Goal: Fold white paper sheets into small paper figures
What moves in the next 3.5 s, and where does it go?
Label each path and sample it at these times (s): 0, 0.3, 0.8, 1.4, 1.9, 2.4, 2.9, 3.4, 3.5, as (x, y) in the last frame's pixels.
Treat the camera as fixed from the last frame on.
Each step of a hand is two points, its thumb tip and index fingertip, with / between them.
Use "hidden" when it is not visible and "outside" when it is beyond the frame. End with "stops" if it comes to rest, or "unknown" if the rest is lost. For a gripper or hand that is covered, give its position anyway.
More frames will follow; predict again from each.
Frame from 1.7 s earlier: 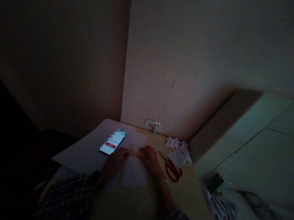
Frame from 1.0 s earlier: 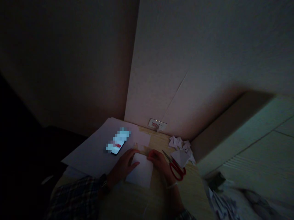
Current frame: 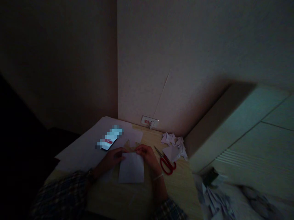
small creased white paper sheet: (132, 167) (135, 168) (144, 158) (152, 143) (146, 123) (146, 125) stops
left hand: (126, 158)/(127, 155) (130, 158)/(131, 154) (139, 151)/(143, 146) (148, 132)/(143, 136) (143, 117)/(139, 119) (138, 116)/(136, 123) (140, 119)/(137, 125) (140, 120)/(135, 126) (141, 120)/(135, 127)
right hand: (136, 153)/(135, 153) (138, 151)/(137, 152) (148, 144)/(146, 144) (160, 127)/(157, 127) (173, 119)/(159, 116) (157, 117)/(153, 119) (158, 120)/(155, 124) (157, 119)/(156, 118) (157, 120)/(158, 117)

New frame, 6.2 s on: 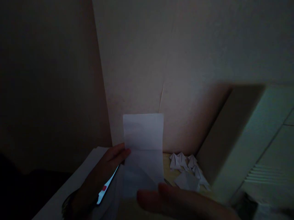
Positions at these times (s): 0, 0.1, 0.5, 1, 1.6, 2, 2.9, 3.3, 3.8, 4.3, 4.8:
small creased white paper sheet: (143, 153) (144, 153) (146, 155) (149, 156) (148, 166) (148, 164) (147, 170) (143, 170) (141, 165) (140, 173) (154, 176)
left hand: (135, 150)/(132, 159) (135, 150)/(132, 158) (137, 152)/(134, 161) (138, 153)/(138, 162) (143, 155)/(145, 154) (142, 145)/(143, 147) unknown

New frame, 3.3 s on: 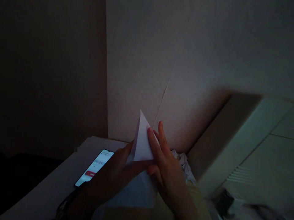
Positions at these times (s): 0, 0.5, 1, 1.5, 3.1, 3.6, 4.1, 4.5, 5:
small creased white paper sheet: (142, 163) (141, 158) (141, 165) (153, 169) (150, 169) (151, 166) (148, 170) (149, 173) (146, 171)
left hand: (150, 158)/(150, 144) (147, 151)/(144, 155) (149, 158)/(145, 164) (153, 168)/(141, 182) (144, 155)/(143, 168) (140, 150)/(143, 159) (143, 154)/(143, 164) (143, 155)/(143, 170) (140, 152)/(142, 162)
right hand: (140, 160)/(148, 128) (148, 179)/(151, 128) (142, 187)/(144, 131) (154, 161)/(156, 142) (158, 182)/(163, 156) unknown

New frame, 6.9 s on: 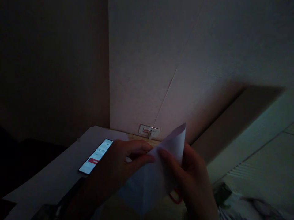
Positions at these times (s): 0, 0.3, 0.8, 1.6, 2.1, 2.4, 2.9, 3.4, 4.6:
small creased white paper sheet: (154, 171) (158, 171) (156, 173) outside outside outside outside outside outside
left hand: (156, 154)/(156, 160) (158, 157)/(156, 161) (154, 157)/(152, 165) outside outside outside outside outside outside
right hand: (159, 149)/(157, 146) (163, 148)/(160, 147) (160, 148)/(159, 147) outside (137, 204)/(141, 205) (139, 203)/(145, 207) (147, 195)/(149, 210) (141, 206)/(143, 219) outside

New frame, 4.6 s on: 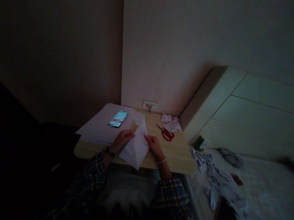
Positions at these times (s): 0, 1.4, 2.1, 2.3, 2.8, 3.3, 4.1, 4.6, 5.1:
small creased white paper sheet: (136, 147) (139, 141) (137, 138) (135, 134) (138, 131) (148, 129) (146, 129) (142, 133) (142, 133)
left hand: (137, 136)/(133, 138) (135, 133)/(131, 136) (134, 131)/(130, 134) (130, 129)/(127, 131) (128, 127)/(124, 126) (143, 120)/(143, 115) (144, 118)/(138, 125) (142, 117)/(141, 125) (141, 116)/(142, 123)
right hand: (144, 136)/(147, 144) (146, 133)/(148, 141) (147, 135)/(145, 139) (147, 134)/(146, 129) (149, 133)/(151, 137) (158, 127)/(158, 129) (157, 126)/(153, 124) (160, 134)/(148, 126) (161, 134)/(149, 127)

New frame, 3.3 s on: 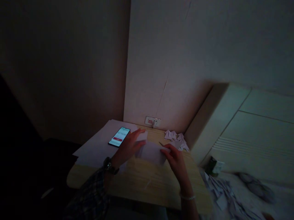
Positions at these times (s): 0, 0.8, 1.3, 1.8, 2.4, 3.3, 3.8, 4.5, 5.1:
small creased white paper sheet: (151, 152) (147, 154) (143, 160) (143, 161) (148, 154) (152, 166) (149, 160) (140, 166) (146, 171)
left hand: (144, 142)/(145, 134) (145, 140)/(139, 149) (143, 140)/(143, 148) (142, 139)/(143, 147) (137, 138)/(138, 140) (150, 158)/(148, 160) (147, 158)/(144, 158) (147, 164)/(147, 151) (151, 165)/(151, 150)
right hand: (161, 149)/(161, 151) (161, 149)/(155, 147) (164, 161)/(150, 152) (165, 161)/(151, 153) unknown

